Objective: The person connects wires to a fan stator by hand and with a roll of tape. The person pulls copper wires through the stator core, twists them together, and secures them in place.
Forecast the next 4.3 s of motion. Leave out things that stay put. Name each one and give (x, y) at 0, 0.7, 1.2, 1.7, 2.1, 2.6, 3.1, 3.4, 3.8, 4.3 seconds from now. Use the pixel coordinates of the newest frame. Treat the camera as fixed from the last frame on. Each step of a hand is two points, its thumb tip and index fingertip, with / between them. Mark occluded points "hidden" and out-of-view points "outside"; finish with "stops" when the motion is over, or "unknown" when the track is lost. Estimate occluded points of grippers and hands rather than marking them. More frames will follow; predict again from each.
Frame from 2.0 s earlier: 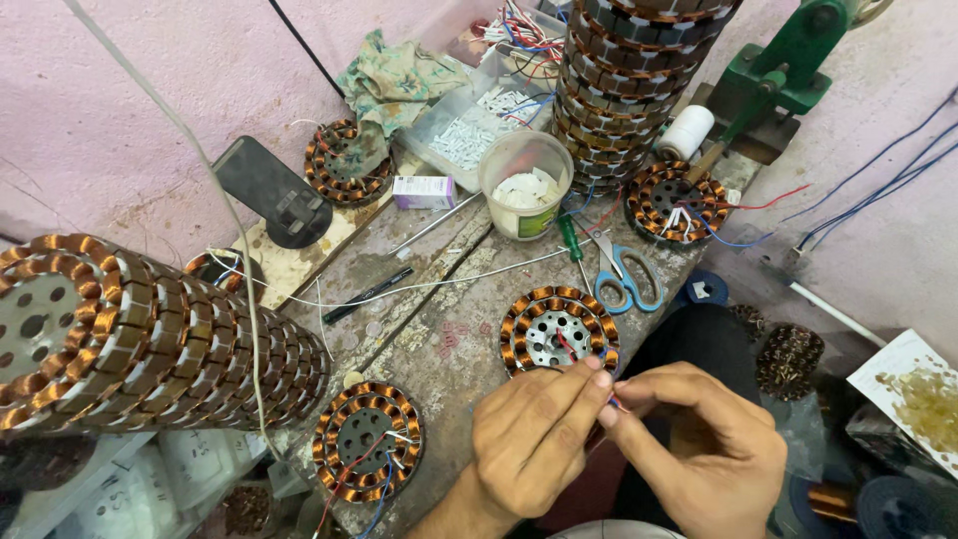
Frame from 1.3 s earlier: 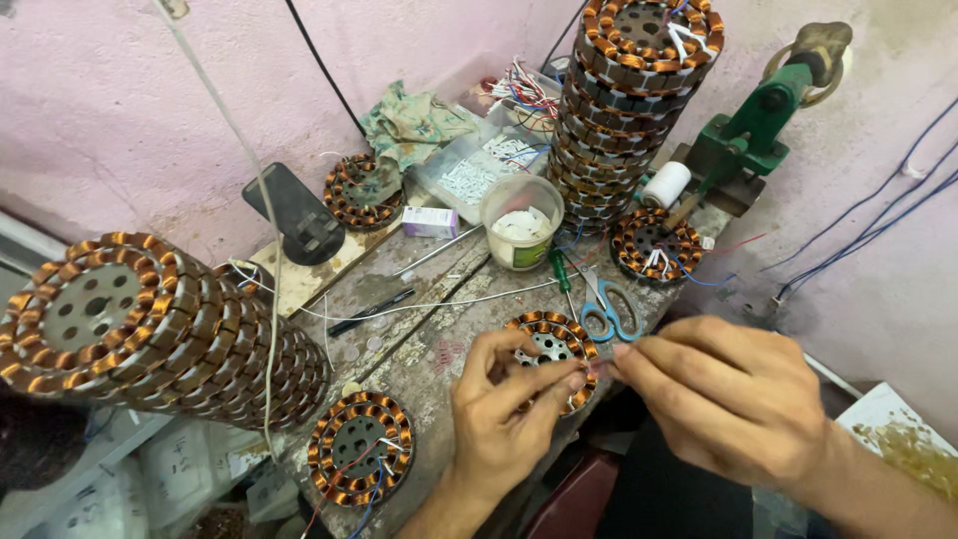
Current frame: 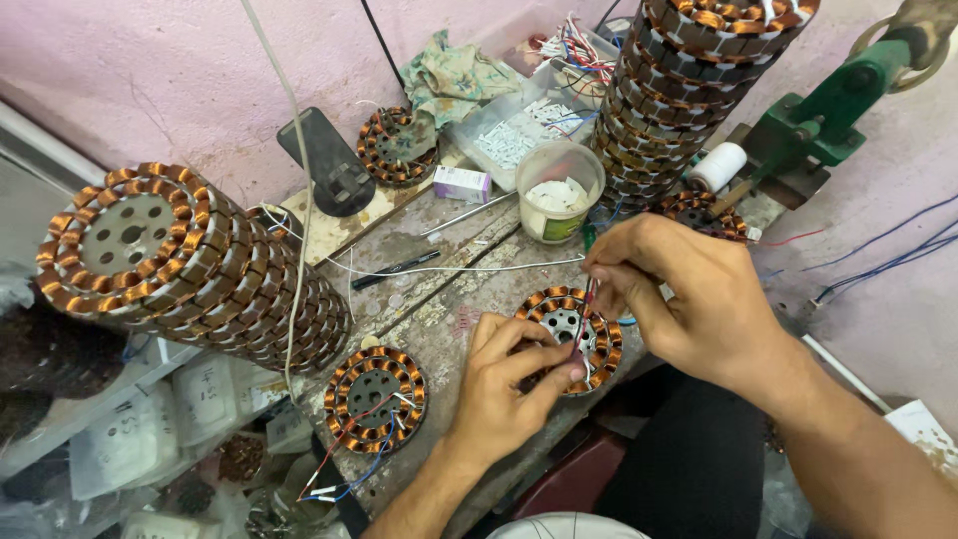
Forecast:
red and blue lead wires: (582, 317) (576, 339) (580, 329) (568, 342) (567, 347) (573, 353) (579, 345) (625, 352) (623, 394) (612, 330)
left hand: (579, 373)/(568, 350) (588, 375)/(572, 354) (576, 384)/(572, 353) (567, 374)/(568, 319) (576, 366)/(574, 343) (580, 379)/(574, 361) (577, 377)/(571, 356) (569, 372)/(572, 355) (573, 373)/(581, 355) (572, 373)/(573, 360)
right hand: (607, 270)/(604, 262) (613, 338)/(581, 314) (614, 309)/(602, 293) (584, 323)/(579, 310) (594, 354)/(576, 329) (588, 350)/(582, 326) (601, 356)/(599, 338) (667, 387)/(674, 325) (634, 460)/(629, 451) (626, 372)/(616, 359)

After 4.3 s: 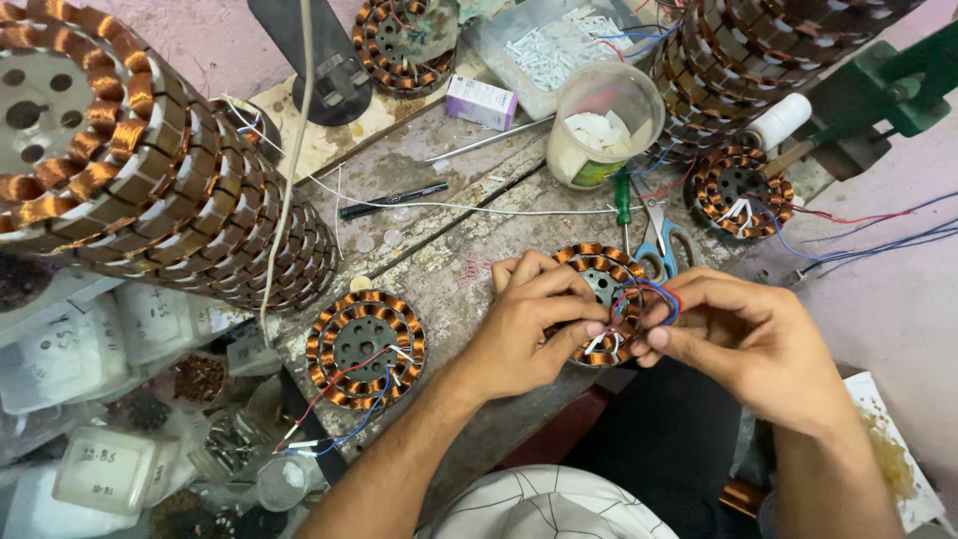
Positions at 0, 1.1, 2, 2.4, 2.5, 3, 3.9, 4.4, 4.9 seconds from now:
red and blue lead wires: (653, 293) (635, 312) (634, 310) (616, 298) (612, 298) (598, 294) (615, 359) (615, 368) (629, 370)
right hand: (661, 340)/(650, 325) (624, 325)/(646, 322) (628, 347)/(632, 328) (616, 320)/(621, 302) (612, 320)/(616, 292) (599, 367)/(614, 311) (642, 441)/(645, 393) (599, 416)/(635, 353) (638, 386)/(654, 374)

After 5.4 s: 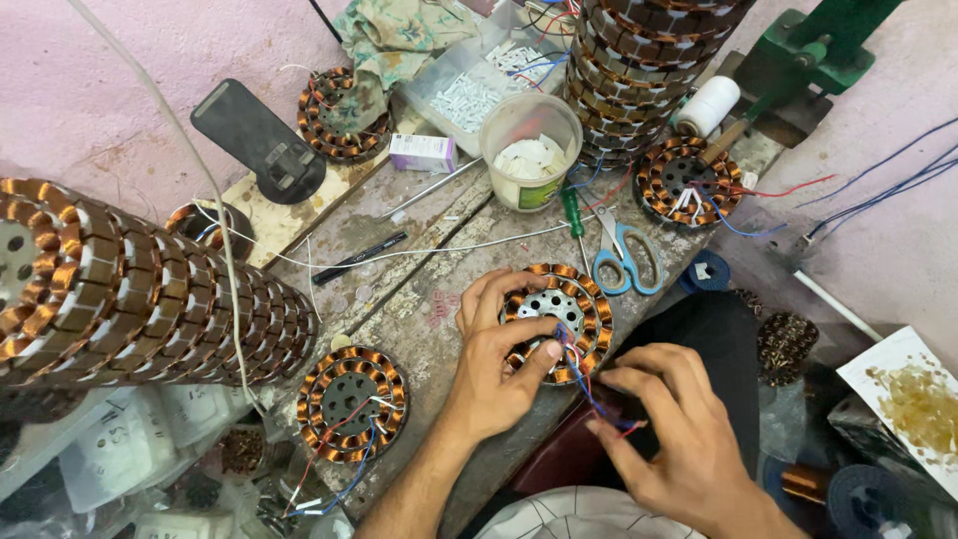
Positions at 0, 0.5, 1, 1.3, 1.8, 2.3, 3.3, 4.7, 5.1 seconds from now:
red and blue lead wires: (590, 392) (573, 391) (597, 388) (596, 387) (593, 398) (592, 385) (539, 292) (591, 375) (592, 391)
left hand: (562, 354)/(562, 330) (560, 353)/(562, 328) (560, 352)/(568, 336) (562, 352)/(570, 337) (561, 354)/(567, 339) (562, 353)/(566, 338) (546, 344)/(557, 324) stops
right hand: (601, 422)/(614, 381) (574, 394)/(579, 375) (610, 418)/(617, 404) (608, 433)/(607, 415) (567, 432)/(591, 380) (600, 438)/(601, 425) (567, 390)/(566, 353) (570, 356)/(569, 347) (574, 351)/(572, 336)

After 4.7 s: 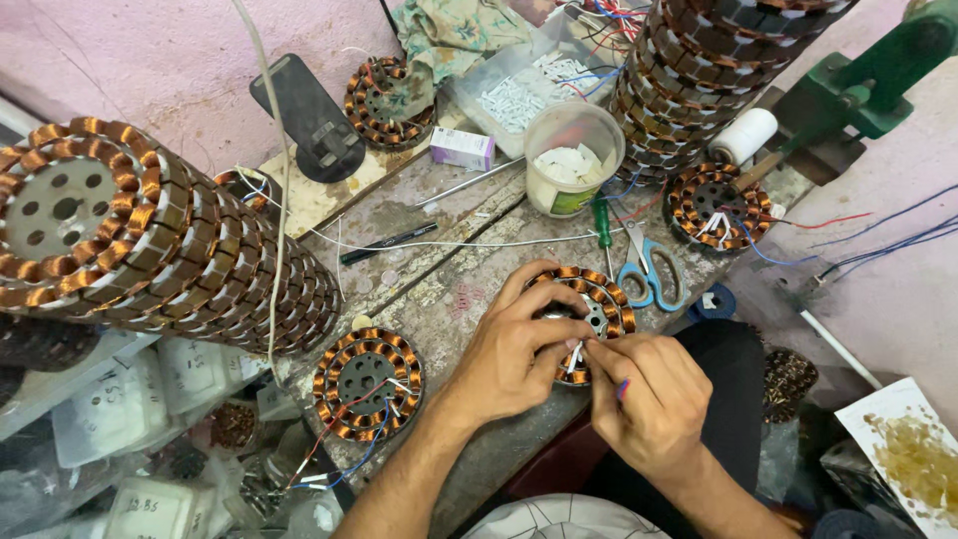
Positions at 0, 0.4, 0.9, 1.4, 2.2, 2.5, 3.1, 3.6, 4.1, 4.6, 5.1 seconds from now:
red and blue lead wires: (611, 377) (610, 393) (582, 401) (571, 382) (537, 332) (536, 354) (562, 376) (577, 388) (527, 320) (535, 312) (542, 313)
left hand: (567, 348)/(586, 334) (563, 349)/(588, 328) (559, 337)/(581, 329) (555, 348)/(579, 332) (555, 345)/(579, 311) (561, 347)/(580, 317) (553, 346)/(584, 326) (559, 346)/(588, 318) (571, 332)/(576, 282) (570, 339)/(563, 275) (568, 339)/(567, 301)
right hand: (591, 358)/(593, 347) (595, 353)/(597, 337) (607, 373)/(589, 339) (598, 361)/(583, 337) (565, 387)/(578, 349) (581, 396)/(582, 354) (568, 418)/(582, 368) (585, 402)/(593, 346) (555, 409)/(569, 355) (572, 400)/(582, 352) (581, 365)/(590, 335)

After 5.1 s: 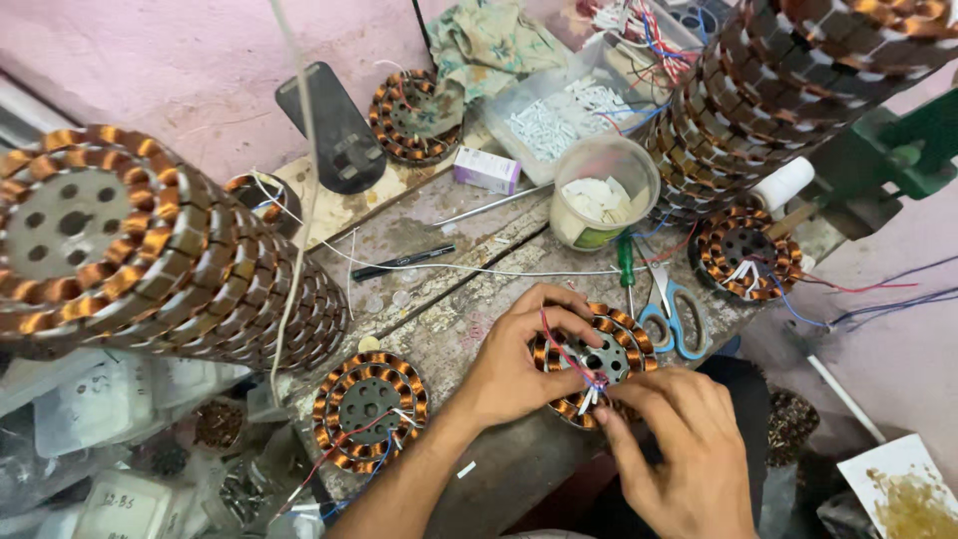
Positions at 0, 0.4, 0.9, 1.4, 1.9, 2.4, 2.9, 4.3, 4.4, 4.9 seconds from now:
copper-wound fan stator: (593, 361) (596, 364) (592, 361) (596, 361) (601, 363) (601, 363) (601, 363) (601, 363) (601, 363) (619, 367)
red and blue lead wires: (566, 352) (625, 387) (635, 356) (571, 333) (598, 353) (685, 436) (682, 436) (610, 417) (602, 422) (626, 421)
left hand: (591, 383)/(594, 344) (584, 383)/(602, 369) (575, 381)/(604, 371) (578, 375)/(603, 351) (626, 388)/(632, 397) (699, 478)/(692, 453) (681, 460)/(676, 450) (596, 394)/(599, 383) (573, 384)/(576, 373) outside/(677, 503)
right hand: (603, 413)/(617, 384) (612, 400)/(619, 382) (601, 385)/(609, 381) (593, 402)/(612, 387) (662, 417)/(671, 377) (702, 454)/(709, 442) (721, 448)/(740, 422) (641, 453)/(649, 437) (630, 482)/(659, 413) (577, 425)/(643, 307)

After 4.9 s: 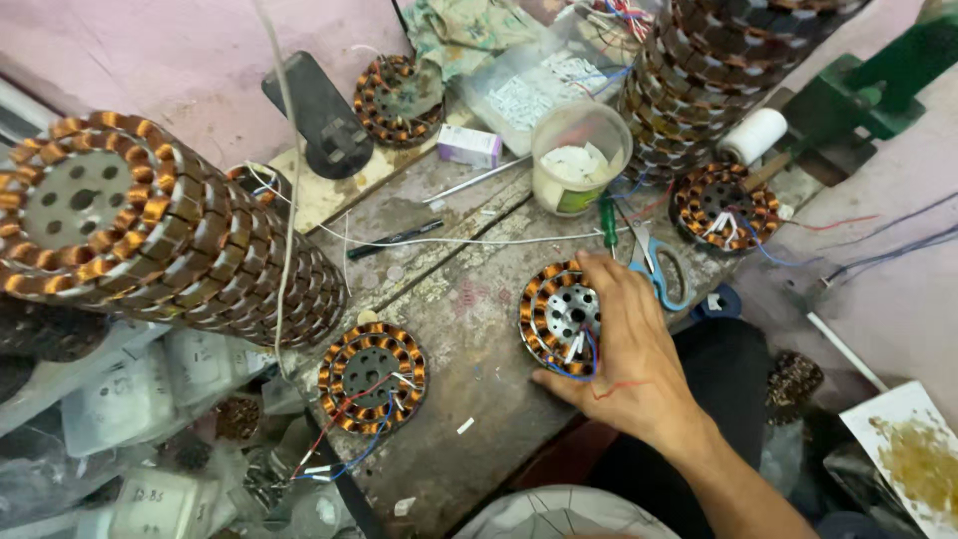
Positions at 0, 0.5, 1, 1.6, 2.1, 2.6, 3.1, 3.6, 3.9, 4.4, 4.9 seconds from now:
copper-wound fan stator: (575, 316) (747, 306) (476, 316) (398, 217) (386, 222) stops
copper-wound fan stator: (371, 377) (371, 377) (371, 377) (355, 387) (376, 391) (548, 358) (549, 350) (530, 297) stops
red and blue lead wires: (590, 367) (820, 372) (511, 339) (402, 250) stops
left hand: (646, 492)/(631, 428) (678, 538)/(686, 499) outside (405, 440)/(304, 350) (434, 434)/(330, 334) (547, 429)/(552, 299) (537, 401)/(531, 308) (483, 346)/(460, 301) (470, 338)/(450, 306) (439, 381)/(426, 343) (379, 379)/(385, 347)
right hand: (544, 378)/(588, 255) (680, 346)/(778, 286) (462, 393)/(480, 277) (415, 298)/(382, 175) (544, 393)/(588, 283) (548, 402)/(594, 275) (600, 380)/(604, 300) (639, 365)/(645, 331) (620, 417)/(637, 365) (603, 460)/(637, 384) (520, 330)/(521, 303)

